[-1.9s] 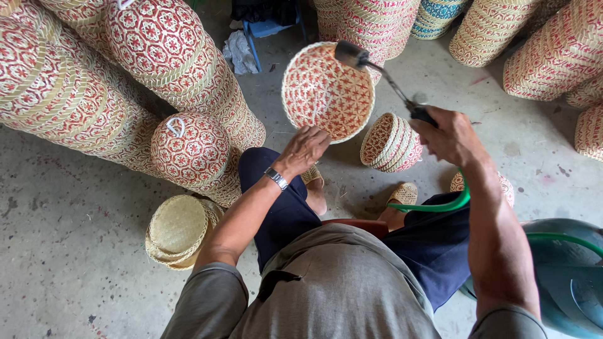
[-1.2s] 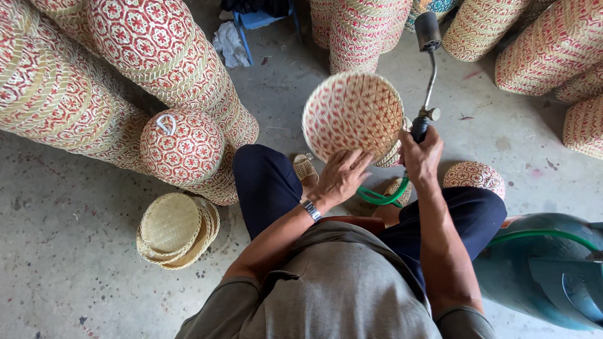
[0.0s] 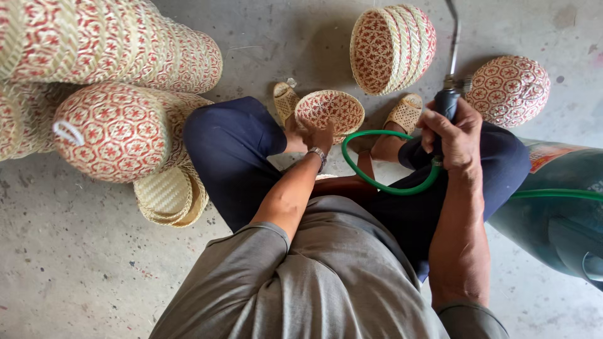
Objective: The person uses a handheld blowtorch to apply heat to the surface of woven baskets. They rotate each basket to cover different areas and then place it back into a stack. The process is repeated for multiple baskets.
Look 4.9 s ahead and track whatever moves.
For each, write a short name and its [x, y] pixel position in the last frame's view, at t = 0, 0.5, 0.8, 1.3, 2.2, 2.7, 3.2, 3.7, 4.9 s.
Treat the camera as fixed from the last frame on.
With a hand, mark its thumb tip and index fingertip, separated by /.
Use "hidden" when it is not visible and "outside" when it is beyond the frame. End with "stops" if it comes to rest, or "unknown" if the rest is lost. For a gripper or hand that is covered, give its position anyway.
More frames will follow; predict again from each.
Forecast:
blowtorch with green hose: [450, 77] [438, 83] [444, 95] [438, 105] [377, 140] [388, 124] [370, 120] [386, 142] [379, 125]
red-patterned woven dome basket: [330, 115] [315, 73] [337, 92] [337, 104] [235, 35] [268, 55] [293, 49] [277, 50] [315, 70]
left hand: [334, 120]/[297, 116] [289, 100]/[280, 88] [275, 87]/[278, 66] [317, 171]/[318, 143] [218, 102]/[215, 82] [228, 102]/[229, 81] [246, 99]/[245, 72] [230, 96]/[236, 73] [262, 88]/[267, 75]
right hand: [428, 112]/[430, 109] [418, 119]/[420, 114] [403, 128]/[419, 125] [393, 129]/[408, 138] [382, 177]/[386, 170] [388, 158]/[395, 161] [372, 155]/[392, 153] [396, 181]/[399, 183] [385, 167]/[391, 167]

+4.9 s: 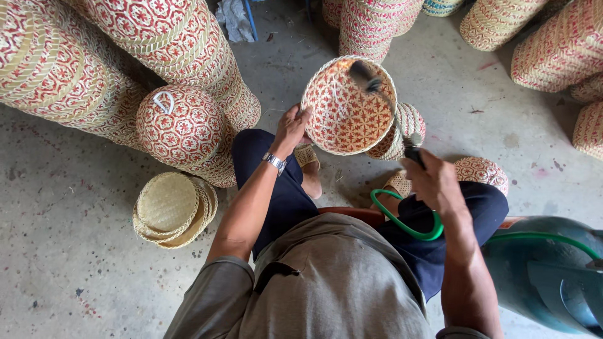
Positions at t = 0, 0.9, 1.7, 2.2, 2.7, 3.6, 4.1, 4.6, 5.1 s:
blowtorch with green hose: [402, 132] [441, 122] [390, 162] [432, 141] [409, 127] [404, 142] [421, 134] [390, 142] [430, 140]
red-patterned woven dome basket: [349, 105] [372, 138] [285, 74] [209, 77] [230, 68] [258, 52] [272, 53] [285, 67] [245, 60]
left hand: [309, 109]/[310, 105] [371, 208]/[380, 171] [247, 89]/[253, 81] [176, 117]/[179, 110] [178, 88]/[183, 71] [207, 80]/[221, 63] [217, 67]/[227, 62] [252, 80]/[259, 71] [197, 82]/[205, 69]
right hand: [405, 162]/[407, 168] [422, 148]/[425, 147] [403, 181]/[403, 195] [434, 163]/[428, 170] [423, 150]/[422, 164] [415, 162]/[413, 177] [432, 155]/[426, 169] [404, 160]/[410, 174] [437, 161]/[434, 175]

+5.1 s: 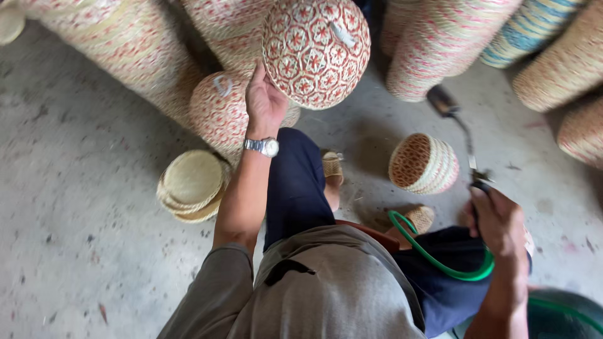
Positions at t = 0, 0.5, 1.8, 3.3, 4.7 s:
blowtorch with green hose: [473, 169] [484, 170] [485, 174] [500, 143] [464, 171]
red-patterned woven dome basket: [315, 51] [226, 83] [238, 97] [227, 106] [227, 106]
red-patterned woven dome basket: [412, 161] [412, 161] [412, 161] [401, 156] [380, 170]
red-patterned woven dome basket: [433, 165] [433, 165] [433, 165] [428, 162] [402, 169]
red-patterned woven dome basket: [450, 168] [450, 168] [450, 168] [439, 169] [425, 187]
left hand: [260, 63]/[270, 53] [185, 108]/[192, 95] [251, 106]/[213, 69] [413, 161]/[411, 161] [392, 178]/[388, 182]
right hand: [476, 191]/[468, 205] [484, 192]/[476, 209] [484, 196]/[475, 209] [483, 167]/[482, 168] [431, 182]/[443, 195]

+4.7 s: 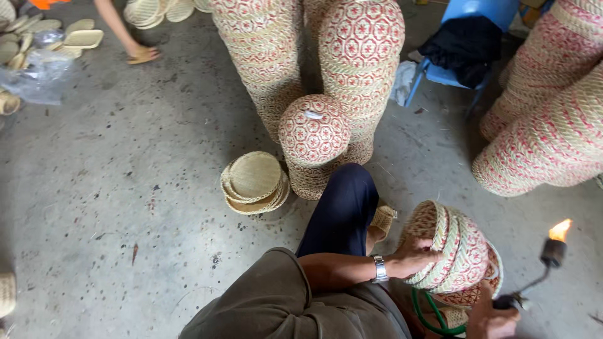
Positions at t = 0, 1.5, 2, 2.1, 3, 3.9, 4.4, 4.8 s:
blowtorch with green hose: [528, 286] [539, 281] [545, 278] [529, 285] [483, 268] [530, 265] [527, 255] [512, 266]
red-patterned woven dome basket: [432, 245] [441, 215] [430, 156] [432, 145] [423, 113] [423, 158] [420, 157] [423, 162]
red-patterned woven dome basket: [459, 252] [530, 260] stops
red-patterned woven dome basket: [476, 282] [585, 329] stops
left hand: [441, 258]/[436, 260] [432, 217]/[436, 197] [406, 130]/[405, 146] [401, 120]/[403, 134] [362, 101]/[382, 97] [406, 119]/[390, 131] [414, 132]/[393, 140] [399, 126]/[389, 144]
right hand: [484, 281]/[493, 302] [502, 291]/[502, 305] [534, 302]/[525, 308] [525, 308]/[517, 306] [485, 300]/[479, 314] [535, 293]/[528, 316] [525, 283]/[523, 300] [519, 294]/[516, 303]

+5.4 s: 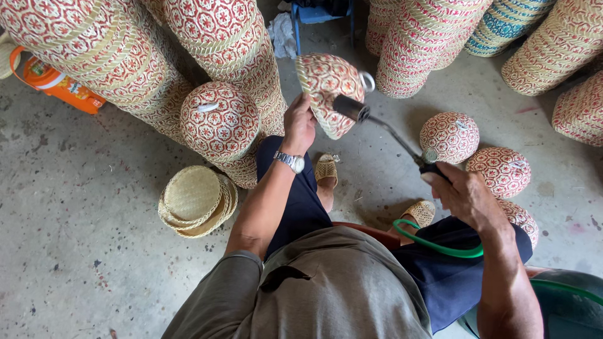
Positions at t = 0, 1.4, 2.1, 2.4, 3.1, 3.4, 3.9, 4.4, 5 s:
blowtorch with green hose: [416, 157] [423, 168] [471, 146] [434, 156] [463, 142] [459, 128] [466, 119] [463, 131] [469, 120]
red-patterned woven dome basket: [330, 92] [318, 63] [341, 87] [343, 82] [337, 74] [329, 68] [349, 72] [351, 77] [380, 108]
left hand: [304, 96]/[312, 89] [271, 84]/[281, 76] [296, 73]/[305, 72] [311, 78]/[317, 74] [306, 77]/[311, 71] [332, 101]/[332, 92] [343, 129]/[348, 123] [343, 134]/[346, 131] [386, 173]/[384, 164]
right hand: [426, 176]/[430, 177] [436, 187]/[435, 198] [481, 165]/[474, 177] [448, 175]/[450, 183] [472, 161]/[470, 174] [467, 155]/[470, 165] [470, 138]/[473, 149] [465, 150]/[466, 166] [435, 141]/[445, 151]

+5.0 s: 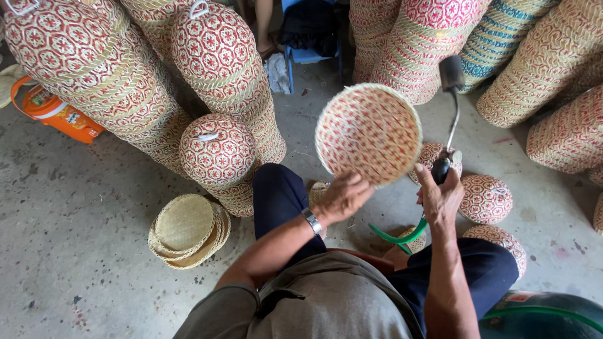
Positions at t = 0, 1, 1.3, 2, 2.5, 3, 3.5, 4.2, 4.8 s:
blowtorch with green hose: [448, 148] [433, 176] [468, 181] [476, 183] [490, 182] [495, 183] [495, 186] [380, 162] [380, 173]
red-patterned woven dome basket: [368, 135] [371, 221] [360, 182] [351, 168] [344, 134] [341, 122] [340, 122] [344, 104] [333, 99]
left hand: [375, 195]/[372, 186] [343, 189]/[331, 190] [324, 191]/[328, 180] [337, 198]/[337, 189] [325, 166]/[325, 157] [329, 159]/[321, 145] [327, 158]/[319, 145] [325, 144]/[316, 129] [320, 142]/[308, 129]
right hand: [418, 166]/[428, 175] [420, 202]/[427, 206] [451, 203]/[445, 211] [459, 206]/[454, 209] [470, 206]/[466, 209] [473, 208]/[471, 209] [473, 210]/[470, 210] [385, 186]/[394, 184] [385, 195]/[394, 196]

